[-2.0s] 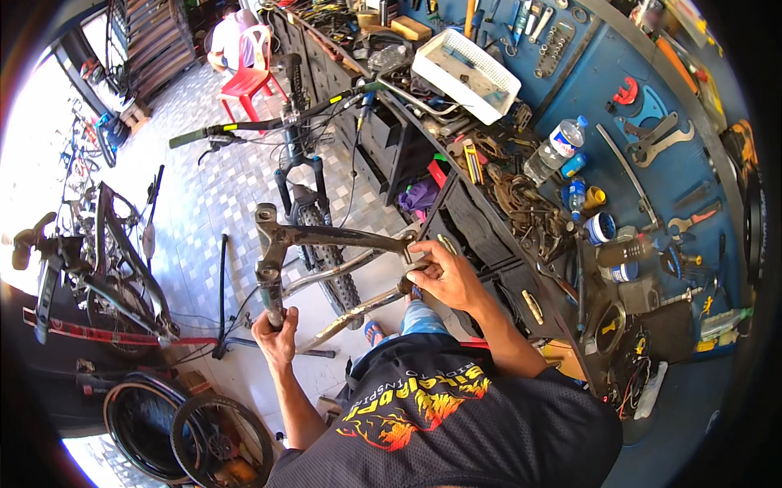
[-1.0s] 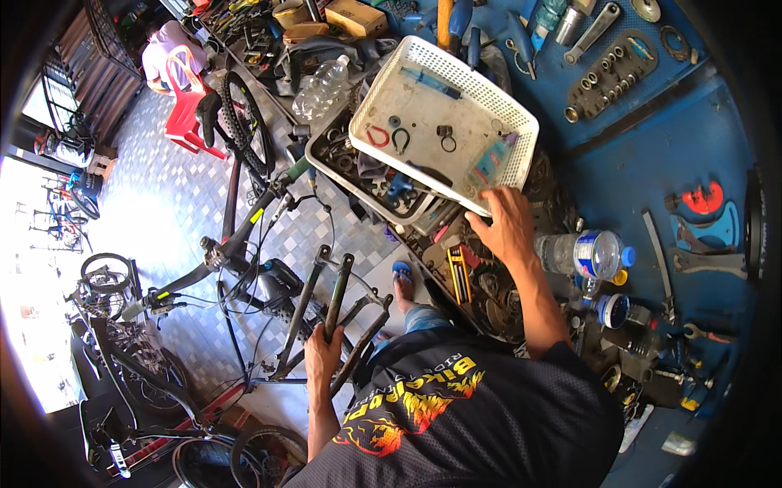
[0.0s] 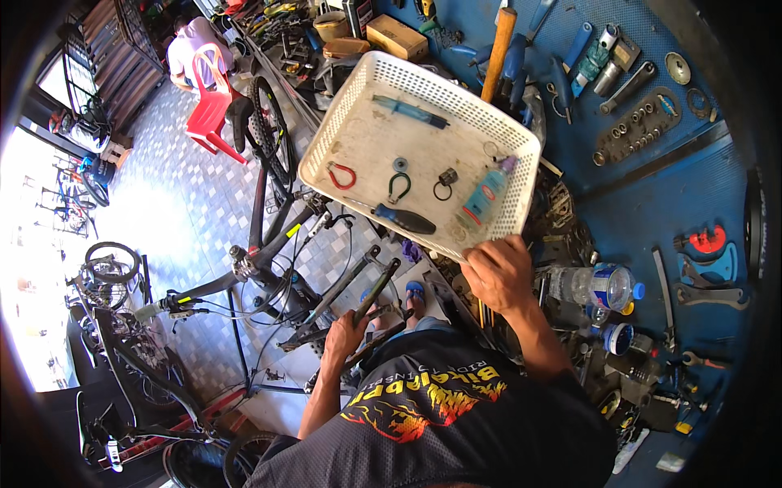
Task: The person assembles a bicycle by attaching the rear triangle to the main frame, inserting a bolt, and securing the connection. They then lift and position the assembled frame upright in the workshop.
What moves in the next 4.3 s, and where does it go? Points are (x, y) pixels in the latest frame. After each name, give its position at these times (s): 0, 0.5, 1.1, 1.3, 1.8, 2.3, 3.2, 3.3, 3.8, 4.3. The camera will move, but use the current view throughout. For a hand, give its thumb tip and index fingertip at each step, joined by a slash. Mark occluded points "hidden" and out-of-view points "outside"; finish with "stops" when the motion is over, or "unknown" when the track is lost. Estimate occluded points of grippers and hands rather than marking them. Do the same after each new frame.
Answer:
bicycle rear triangle: (357, 307) (335, 309) (333, 313) (332, 315) (333, 302) (341, 309) (344, 306) (343, 305) (339, 307) (343, 311)
white plastic basket: (419, 159) (346, 119) (370, 58) stops
dark gray cloth: hidden hidden (425, 168) (425, 168) (436, 144) (411, 40) (384, 62) (384, 62) hidden hidden
rusty cassette sprocket: hidden hidden hidden hidden (403, 117) (403, 117) (422, 132) (418, 133) (370, 48) (381, 65)
left hand: (368, 318)/(356, 319) (349, 323)/(336, 323) (343, 328)/(333, 327) (343, 330)/(333, 329) (341, 316)/(329, 314) (349, 322)/(338, 319) stops
right hand: (467, 261)/(471, 260) (406, 211)/(407, 208) (393, 97)/(394, 92) (387, 92)/(392, 72) (448, 176)/(444, 146) (405, 14)/outside (431, 168)/(432, 123) (429, 166)/(434, 121) (372, 80)/(384, 38) (384, 82)/(393, 53)

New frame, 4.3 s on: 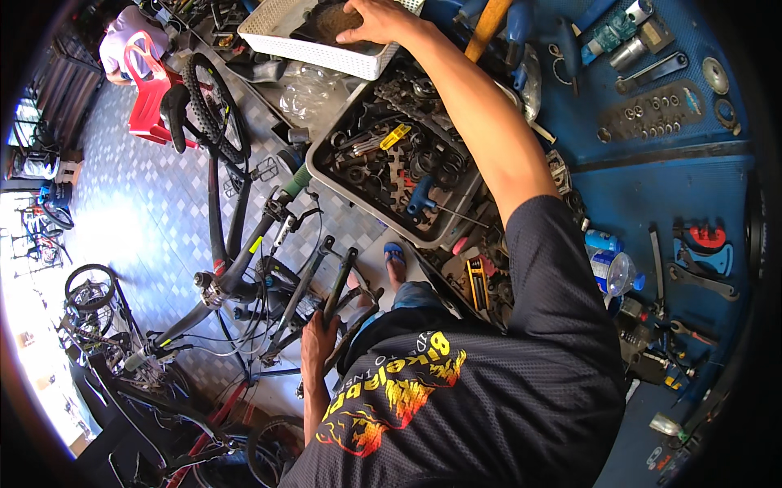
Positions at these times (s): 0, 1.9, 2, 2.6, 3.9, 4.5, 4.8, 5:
blue T-handle hex key: (420, 198) (438, 206) (438, 204) (459, 146) (472, 148) stops
small yellow tool: (395, 137) (418, 169) (418, 170) (423, 165) stops
right hand: (338, 42)/(347, 6) (423, 224)/(422, 198) (425, 220)/(424, 196) (454, 162)/(444, 152) (387, 159)/(371, 136) (363, 154)/(343, 143) (402, 169)/(387, 168) (428, 177)/(423, 178)

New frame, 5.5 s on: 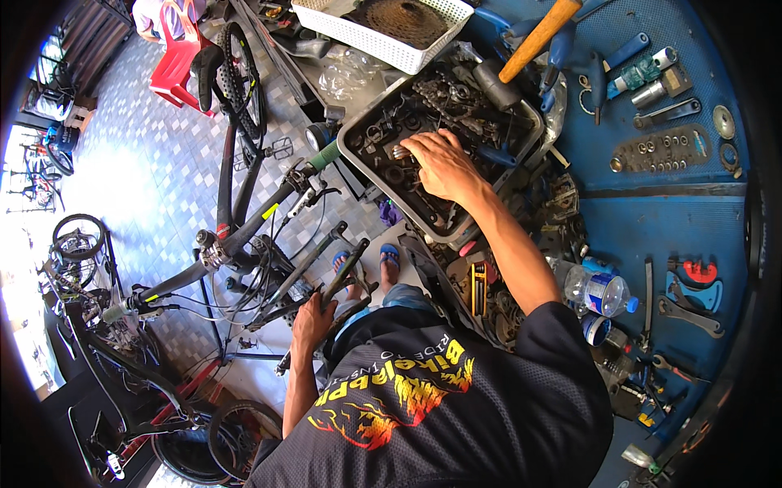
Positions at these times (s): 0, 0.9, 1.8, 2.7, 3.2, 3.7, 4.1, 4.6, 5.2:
blue T-handle hex key: (496, 156) (496, 156) (486, 153) (402, 126) stops
small yellow tool: (444, 166) (444, 166) (444, 166) (412, 162) (414, 169) stops
right hand: (424, 167)/(408, 141) (465, 104)/(476, 93) (495, 155)/(508, 154) (414, 193)/(417, 169) (527, 178)/(519, 164) (485, 179)/(462, 166) (473, 199)/(456, 201) (463, 202)/(466, 197) (473, 179)/(474, 173)

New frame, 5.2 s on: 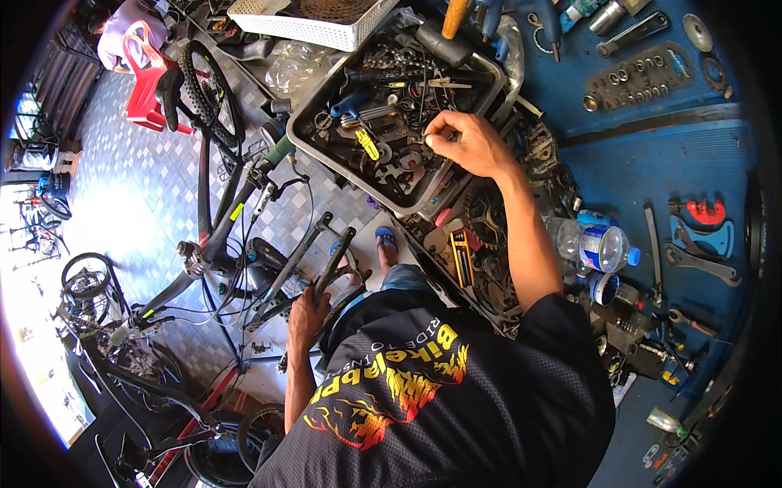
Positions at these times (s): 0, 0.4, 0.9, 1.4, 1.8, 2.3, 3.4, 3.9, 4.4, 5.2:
bicycle rear triangle: (314, 284) (314, 285) (317, 283) (319, 286) (324, 288) (328, 287) (367, 314) (383, 323) (384, 325) (393, 330)
small black spacer ring: (429, 138) (433, 134) (446, 141) (446, 144) hidden hidden hidden hidden hidden hidden
left hand: (328, 295)/(314, 294) (328, 296)/(315, 293) (330, 295)/(316, 293) (334, 296)/(319, 292) (340, 297)/(325, 295) (339, 299)/(323, 292) (375, 327)/(360, 318) (391, 337)/(373, 328) (394, 338)/(374, 329) (403, 344)/(384, 337)
right hand: (430, 143)/(432, 137) (436, 145)/(434, 129) (450, 153)/(440, 131) (449, 154)/(444, 139) (442, 149)/(441, 146) (400, 267)/(404, 234) (508, 342)/(510, 337) (506, 328)/(508, 325) (574, 334)/(579, 326) (580, 338)/(584, 326)

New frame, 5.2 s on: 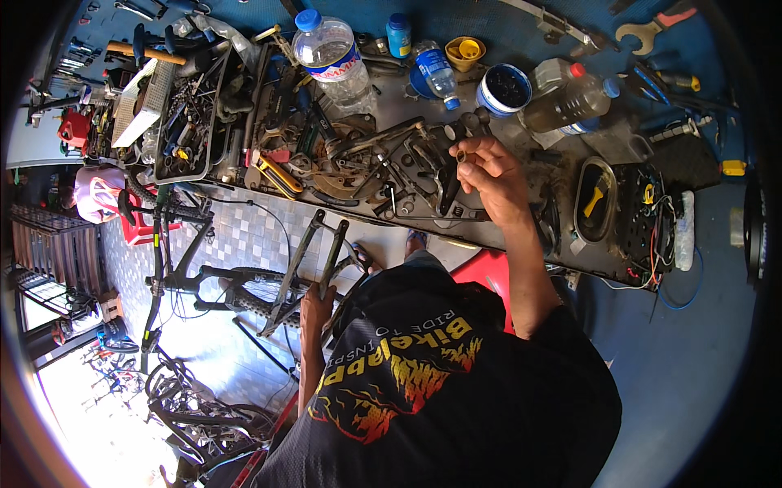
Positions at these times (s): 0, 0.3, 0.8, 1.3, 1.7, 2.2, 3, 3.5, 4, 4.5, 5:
small metal bushing: (462, 156) (463, 156) (458, 161) (449, 171) (440, 171) (429, 170) (433, 179) (435, 186) (429, 182) (421, 185) (413, 179)
right hand: (466, 162)/(460, 144) (467, 164)/(461, 142) (459, 171)/(456, 149) (451, 176)/(444, 158) (440, 183)/(438, 160) (433, 181)/(432, 159) (443, 181)/(441, 174) (440, 192)/(444, 185) (434, 185)/(426, 169) (427, 181)/(425, 180) (418, 184)/(415, 169)

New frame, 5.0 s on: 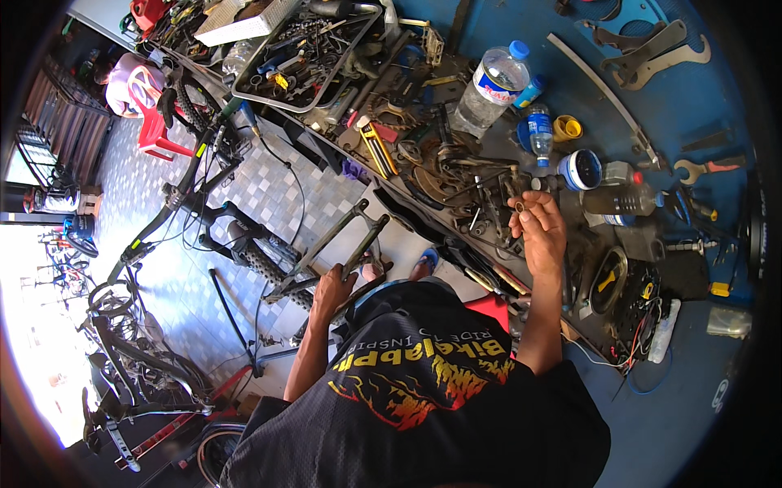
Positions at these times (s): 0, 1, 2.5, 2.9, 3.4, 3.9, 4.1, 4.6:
bicycle rear triangle: (342, 264) (341, 264) (342, 266) (328, 263) (313, 255) (306, 237) (294, 237) (291, 239)
small metal bushing: (519, 207) (523, 213) (507, 222) (483, 221) (478, 221) (450, 218) (428, 218) hidden
left hand: (355, 275)/(342, 275) (355, 275)/(341, 274) (354, 279)/(340, 278) (341, 269)/(327, 276) (310, 262)/(303, 274) (271, 269)/(271, 286) (257, 270)/(258, 292) (254, 271)/(255, 287)
right hand: (523, 212)/(523, 200) (518, 212)/(515, 191) (492, 226)/(504, 213) (481, 227)/(487, 214) (478, 229)/(480, 214) (452, 222)/(448, 217) (430, 222)/(422, 214) (423, 246)/(408, 226)

